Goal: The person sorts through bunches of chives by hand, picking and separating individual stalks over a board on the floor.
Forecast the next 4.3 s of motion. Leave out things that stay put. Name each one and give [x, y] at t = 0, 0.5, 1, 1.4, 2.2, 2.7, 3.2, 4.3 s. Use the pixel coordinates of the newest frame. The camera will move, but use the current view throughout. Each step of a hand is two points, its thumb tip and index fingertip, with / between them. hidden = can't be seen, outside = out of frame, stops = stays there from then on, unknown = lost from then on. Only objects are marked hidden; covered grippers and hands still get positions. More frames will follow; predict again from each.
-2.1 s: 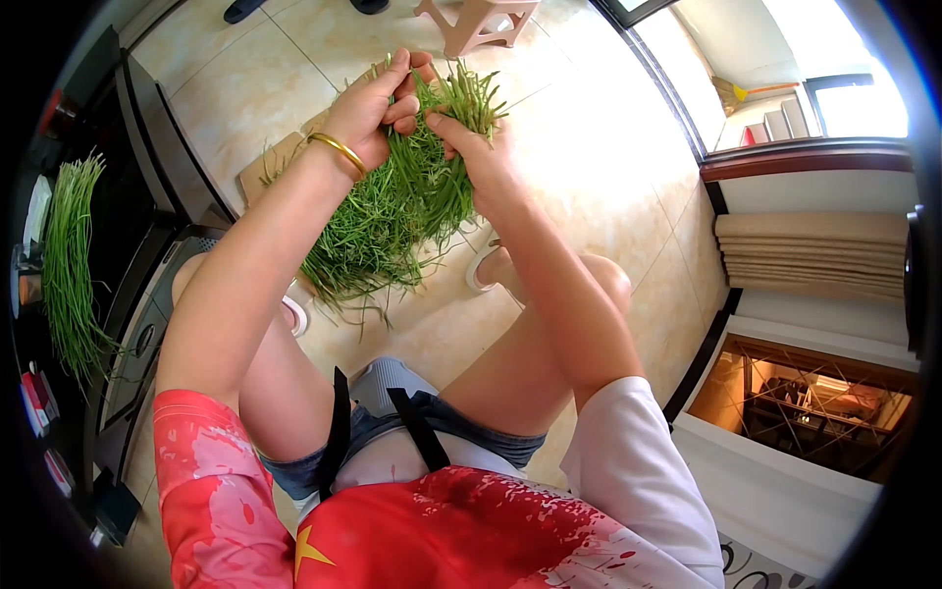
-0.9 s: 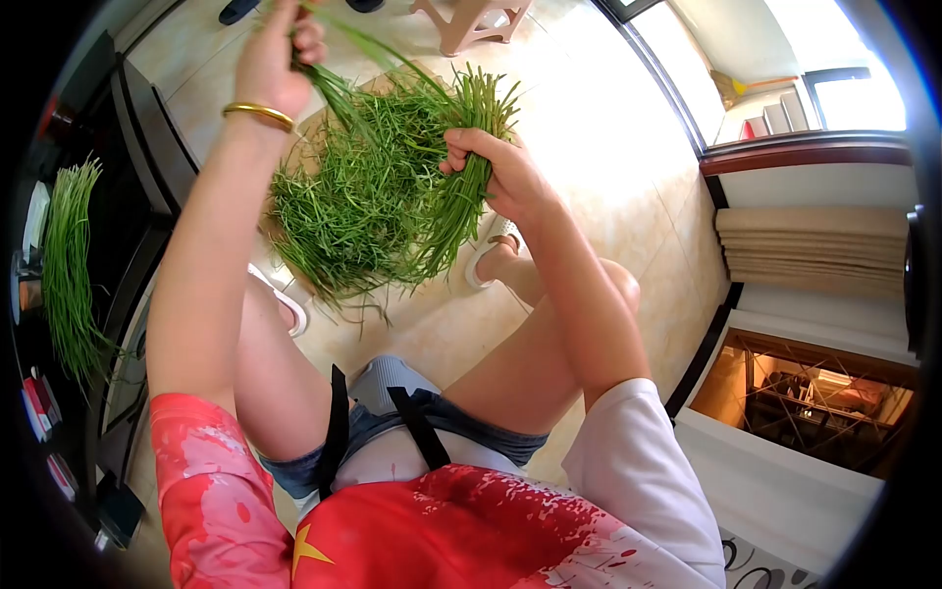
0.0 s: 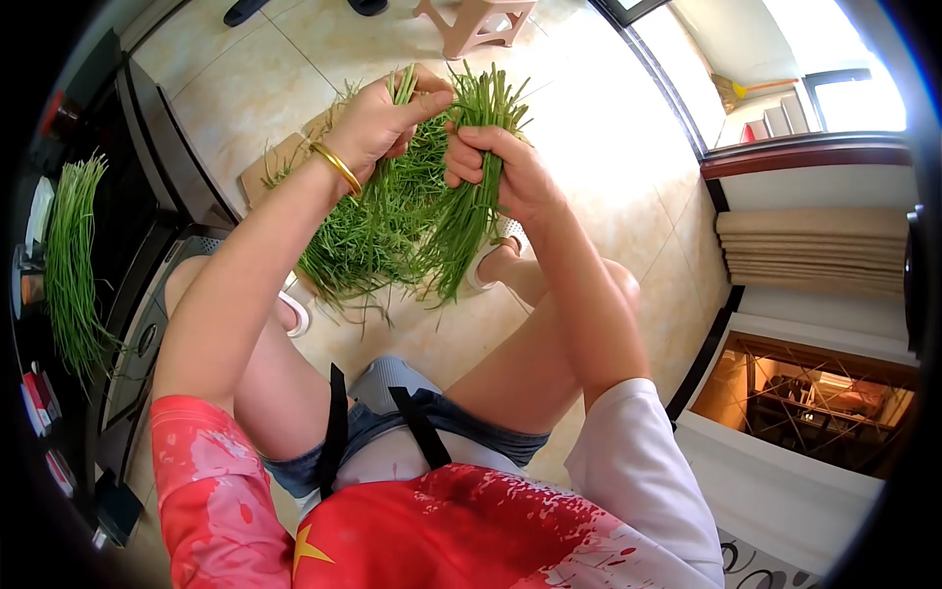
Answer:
loose bunch of green chives: [475, 174] [477, 158] [463, 154] [461, 151] [458, 162] [454, 162] [460, 154] [453, 145]
neat bunch of green chives: [387, 147] [381, 142] [405, 146] [407, 144] [379, 124] [346, 101] [371, 138] [344, 119]
left hand: [446, 91]/[447, 94] [440, 93]/[435, 92] [463, 126]/[450, 119] [465, 128]/[451, 122] [427, 81]/[417, 85] [407, 49]/[396, 44] [423, 79]/[421, 82] [383, 48]/[390, 58]
right hand: [469, 128]/[446, 133] [471, 108]/[460, 112] [434, 132]/[455, 109] [439, 137]/[465, 108] [432, 141]/[454, 117] [435, 129]/[426, 119] [452, 117]/[435, 116] [429, 131]/[407, 121]

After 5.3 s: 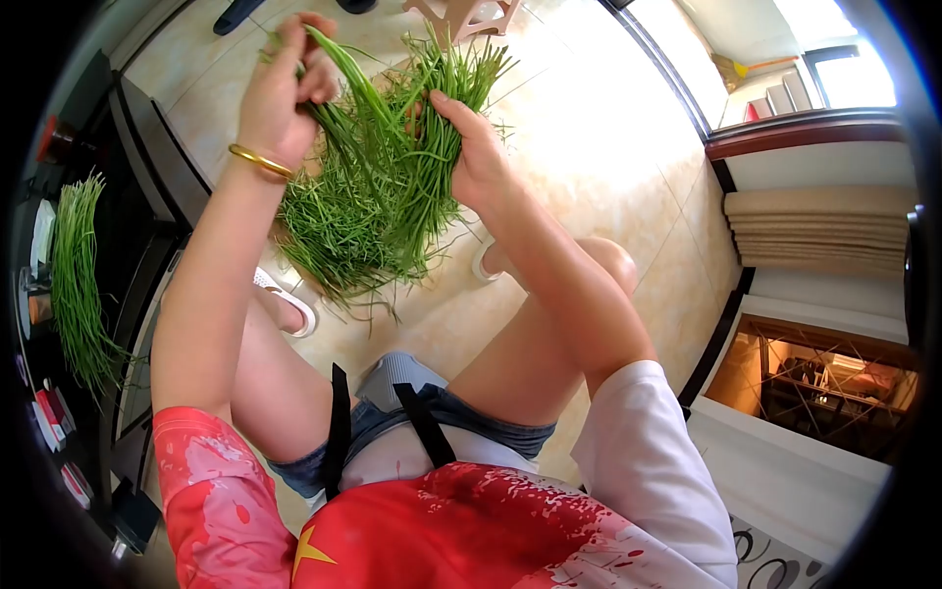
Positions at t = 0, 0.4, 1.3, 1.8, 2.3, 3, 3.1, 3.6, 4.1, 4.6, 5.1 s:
loose bunch of green chives: [436, 150] [461, 138] [458, 145] [515, 128] [470, 132] [494, 126] [478, 136] [473, 154] [454, 131] [435, 130] [442, 137]
neat bunch of green chives: [333, 118] [286, 107] [326, 138] [245, 112] [363, 166] [332, 147] [343, 145] [295, 118] [347, 141] [362, 159] [346, 159]
left hand: [289, 25]/[313, 23] [239, 36]/[255, 32] [323, 43]/[347, 43] [190, 41]/[198, 50] [417, 95]/[425, 103] [382, 67]/[400, 76] [365, 56]/[394, 58] [255, 27]/[278, 18] [379, 67]/[378, 50] [406, 89]/[406, 72] [370, 80]/[374, 71]
right hand: [439, 95]/[427, 99] [472, 83]/[457, 84] [449, 112]/[431, 113] [529, 80]/[514, 90] [472, 87]/[456, 99] [500, 88]/[474, 90] [479, 97]/[452, 101] [454, 118]/[451, 123] [430, 97]/[436, 91] [404, 103]/[414, 93] [411, 101]/[424, 89]

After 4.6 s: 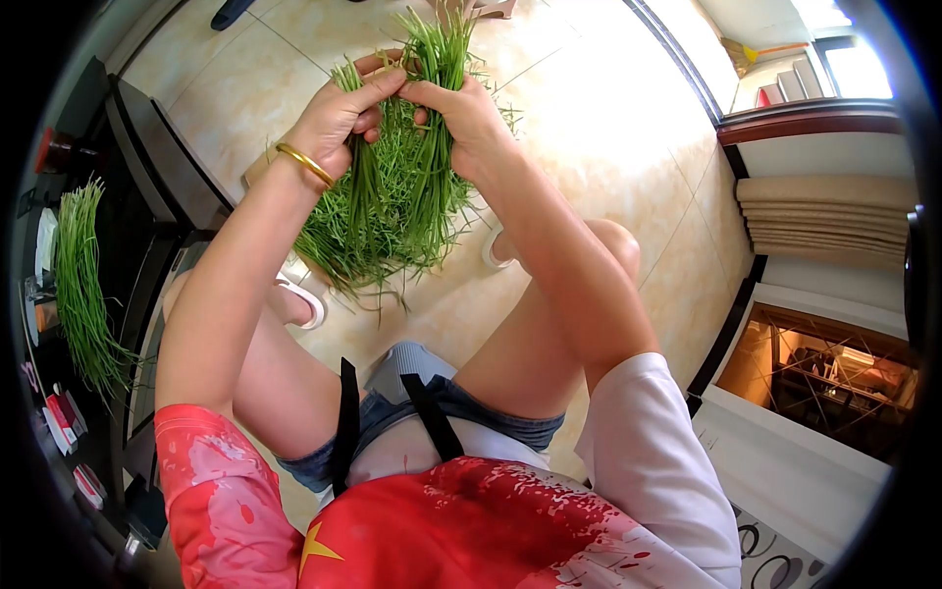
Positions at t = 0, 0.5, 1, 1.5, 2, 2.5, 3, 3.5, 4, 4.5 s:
loose bunch of green chives: [437, 118] [444, 124] [425, 126] [470, 120] [509, 117] [459, 126] [454, 119] [509, 107] [513, 118] [493, 119]
neat bunch of green chives: [361, 150] [345, 151] [352, 162] [330, 146] [341, 148] [371, 160] [359, 168] [339, 182] [345, 172] [356, 157]
left hand: [404, 75]/[405, 58] [366, 68]/[370, 58] [375, 76]/[388, 68] [342, 58]/[344, 59] [384, 80]/[392, 63] [426, 114]/[425, 80] [420, 115]/[414, 85] [400, 128]/[406, 113] [381, 92]/[389, 123] [384, 70]/[393, 83]
right hand: [403, 91]/[414, 80] [410, 88]/[424, 75] [383, 104]/[391, 85] [432, 94]/[447, 77] [479, 85]/[491, 79] [419, 94]/[429, 87] [415, 104]/[431, 82] [478, 74]/[490, 68] [488, 81]/[491, 70] [472, 78]/[441, 75]

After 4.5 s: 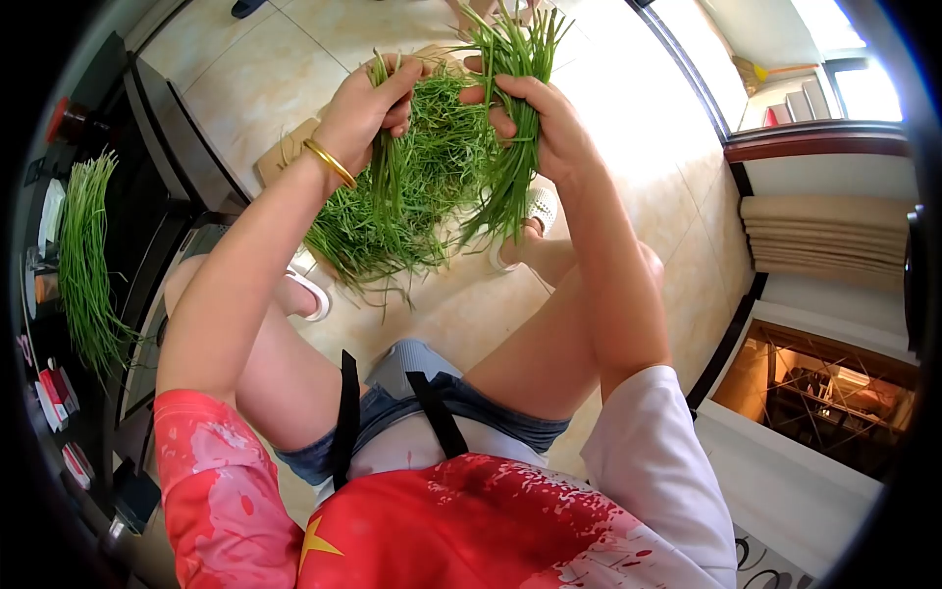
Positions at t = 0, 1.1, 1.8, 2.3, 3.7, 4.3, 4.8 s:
loose bunch of green chives: [520, 121] [500, 127] [460, 135] [459, 142] [504, 125] [474, 111] [444, 106]
neat bunch of green chives: [384, 147] [366, 108] [370, 133] [350, 124] [258, 92] [280, 96] [288, 87]
left hand: [419, 64]/[425, 78] [402, 64]/[396, 61] [395, 43]/[413, 46] [350, 31]/[365, 26] [192, 23]/[218, 25] [238, 18]/[266, 25] [296, 23]/[310, 45]
right hand: [503, 80]/[472, 74] [493, 75]/[477, 71] [433, 116]/[415, 115] [423, 121]/[410, 117] [481, 90]/[466, 83] [439, 81]/[441, 85] [419, 91]/[413, 81]

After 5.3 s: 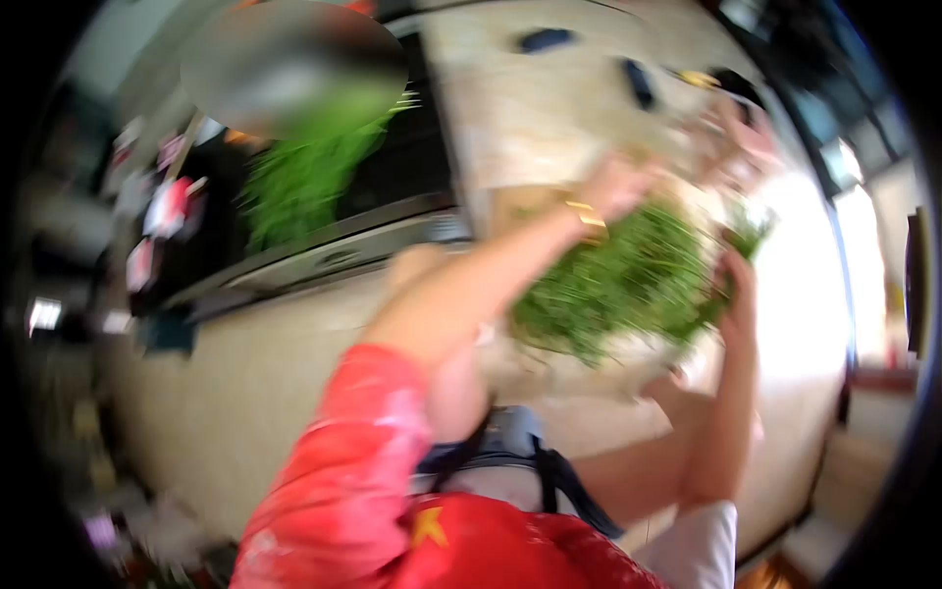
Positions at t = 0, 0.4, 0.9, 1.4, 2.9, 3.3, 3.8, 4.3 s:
loose bunch of green chives: [724, 283] [731, 288] [711, 288] [707, 288] [704, 282] [704, 280] [699, 282] [687, 283]
neat bunch of green chives: [626, 199] [644, 254] [650, 260] [639, 248] [618, 231] [626, 233] [633, 246] [628, 236]
left hand: [653, 191]/[659, 187] [701, 219]/[696, 225] [701, 216]/[689, 229] [677, 187]/[676, 201] [666, 200]/[657, 209] [661, 176]/[659, 191] [676, 185]/[677, 192] [682, 198]/[675, 200]
right hand: [726, 250]/[720, 249] [734, 263]/[715, 245] [706, 269]/[692, 257] [703, 259]/[687, 253] [707, 244]/[694, 239] [705, 244]/[691, 238] [696, 246]/[679, 238] [679, 253]/[663, 245]

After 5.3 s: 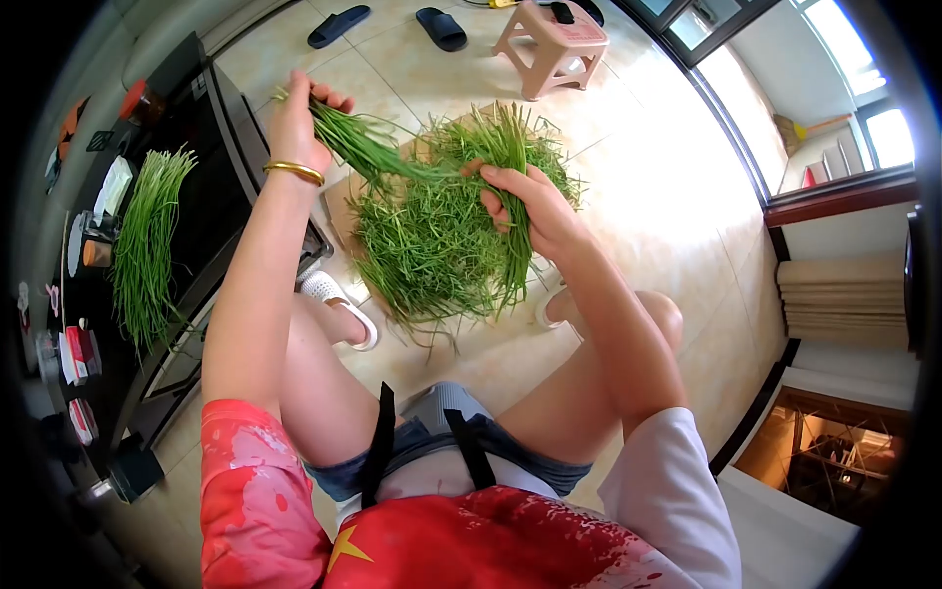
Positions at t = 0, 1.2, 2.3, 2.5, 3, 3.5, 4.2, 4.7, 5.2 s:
loose bunch of green chives: [512, 199] [493, 201] [510, 214] [497, 216] [495, 231] [491, 202] [515, 189] [594, 172] [556, 140]
neat bunch of green chives: [346, 135] [420, 208] [364, 177] [420, 214] [426, 205] [408, 182] [392, 157] [371, 123] [400, 160]
left hand: [291, 74]/[305, 83] [458, 143]/[451, 161] [374, 84]/[390, 93] [464, 152]/[466, 144] [483, 162]/[491, 162] [443, 117]/[461, 119] [416, 70]/[423, 69] [346, 54]/[370, 54] [404, 91]/[419, 103]
right hand: [489, 170]/[471, 171] [462, 186]/[464, 194] [484, 178]/[468, 186] [465, 187]/[459, 196] [455, 206]/[453, 218] [458, 201]/[456, 199] [515, 203]/[524, 201] [593, 188]/[600, 187] [546, 148]/[540, 149]

